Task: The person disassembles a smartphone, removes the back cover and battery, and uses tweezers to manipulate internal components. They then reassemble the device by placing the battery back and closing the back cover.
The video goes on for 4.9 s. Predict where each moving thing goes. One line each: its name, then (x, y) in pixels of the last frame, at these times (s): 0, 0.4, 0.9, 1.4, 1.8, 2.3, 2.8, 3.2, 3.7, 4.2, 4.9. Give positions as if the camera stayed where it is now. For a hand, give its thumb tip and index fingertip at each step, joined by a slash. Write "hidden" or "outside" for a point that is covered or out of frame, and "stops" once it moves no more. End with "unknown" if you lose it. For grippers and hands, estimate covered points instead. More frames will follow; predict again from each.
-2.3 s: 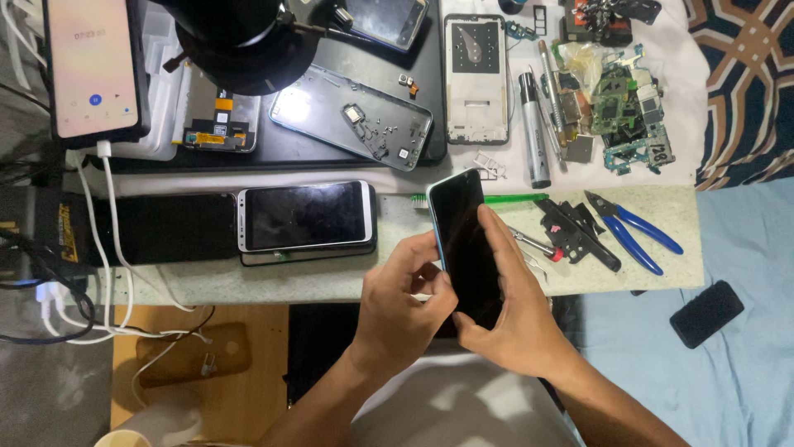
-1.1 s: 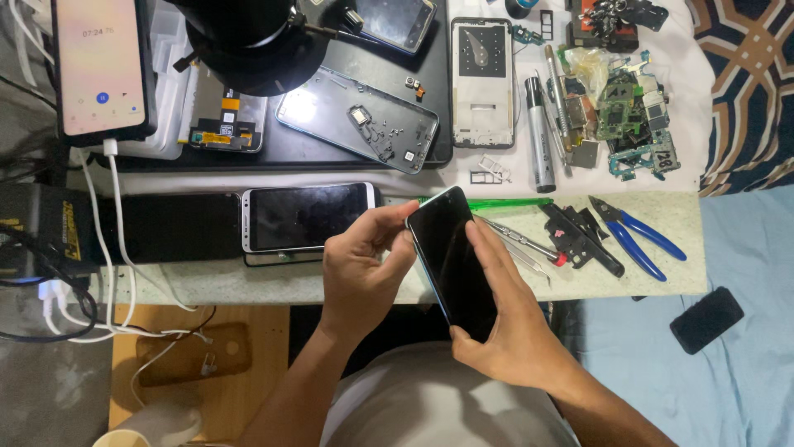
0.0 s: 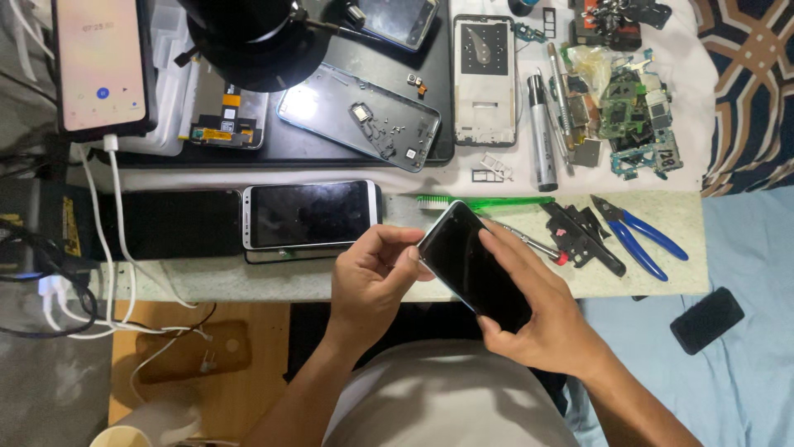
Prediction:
smartphone body with battery: (475, 267) (482, 256) (495, 244) (520, 207) (528, 200) (505, 205) (456, 235) (387, 238) (399, 261) (408, 258) (417, 251)
phone back cover, white inside with black strip: hidden (460, 283) (458, 275) (445, 282) (452, 268) (450, 261) (454, 262) (458, 264) (454, 262) stops
silver precision screwdriver with red cap: (526, 240) (526, 240) (526, 240) (526, 240) (526, 240) (526, 240) (526, 240) (526, 240) (526, 240) (527, 235) (541, 232)
left hand: (414, 250)/(419, 239) (407, 245)/(416, 229) (399, 248)/(406, 230) (378, 279)/(383, 256) (401, 298)/(391, 280) (408, 290)/(398, 271) (436, 259)/(440, 226) (367, 253)/(365, 215) (376, 257)/(378, 227) (398, 260)/(389, 229) (405, 254)/(399, 215)
right hand: (486, 320)/(484, 232) (505, 305)/(482, 240) (535, 270)/(501, 236) (570, 223)/(542, 192) (583, 213)/(556, 182) (556, 218)/(529, 189) (501, 245)/(477, 216) (509, 260)/(512, 237) (492, 272)/(495, 252) (539, 242)/(544, 228) (555, 245)/(554, 229)

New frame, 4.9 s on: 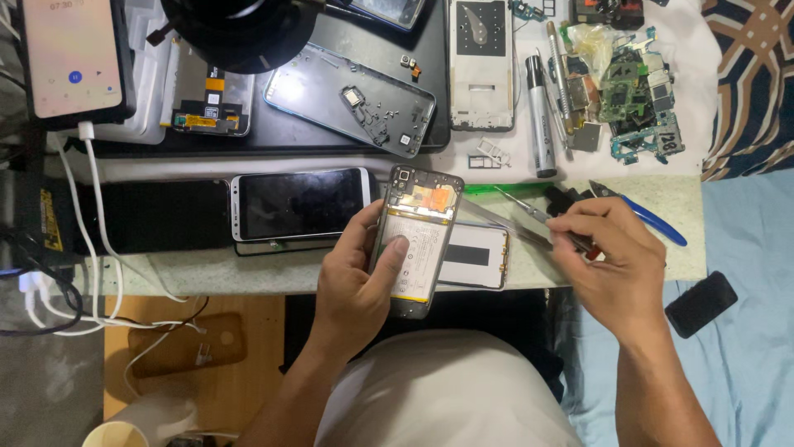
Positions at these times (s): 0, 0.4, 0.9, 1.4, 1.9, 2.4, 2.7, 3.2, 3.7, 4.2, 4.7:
silver precision screwdriver with red cap: (546, 221) (592, 222) (539, 231) (528, 238) (512, 241) (511, 241) (510, 245) (478, 236) (483, 237) (472, 237) (472, 234)
left hand: (403, 244)/(396, 204) (416, 253)/(401, 208) (443, 298)/(375, 205) (446, 291)/(399, 202) (451, 287)/(397, 214) (446, 282)/(395, 220) stops
right hand: (556, 234)/(555, 217) (591, 224)/(609, 212) (551, 232)/(565, 207) (535, 234)/(555, 217) (506, 243)/(519, 225) (506, 243)/(519, 227) (502, 248)/(511, 231) (486, 247)/(491, 224) (490, 245)/(498, 224) (500, 265)/(485, 242) (502, 254)/(495, 239)

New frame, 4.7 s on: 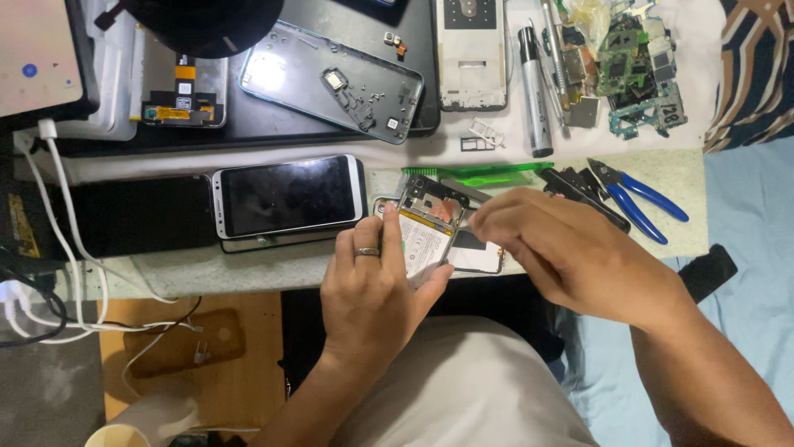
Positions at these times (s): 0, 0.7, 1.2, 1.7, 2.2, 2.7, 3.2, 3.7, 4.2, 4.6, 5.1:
silver precision screwdriver with red cap: (465, 223) (493, 225) (494, 229) (487, 226) (479, 223) (472, 219) (461, 225) (459, 228) (458, 226) (468, 226) (469, 224)
left hand: (443, 270)/(386, 208) (444, 267)/(387, 205) (446, 268)/(386, 206) (445, 270)/(386, 207) (442, 269)/(385, 206) (442, 268)/(382, 206) (446, 266)/(388, 207) (323, 2)/outside outside (381, 52)/(411, 32) (439, 289)/(423, 256)
right hand: (497, 243)/(489, 228) (483, 236)/(487, 209) (478, 237)/(483, 213) (480, 245)/(477, 221) (469, 253)/(462, 221) (475, 241)/(480, 215) (469, 243)/(476, 221) (469, 246)/(476, 223) (466, 244)/(472, 220) (467, 242)/(478, 218) (473, 232)/(473, 205)

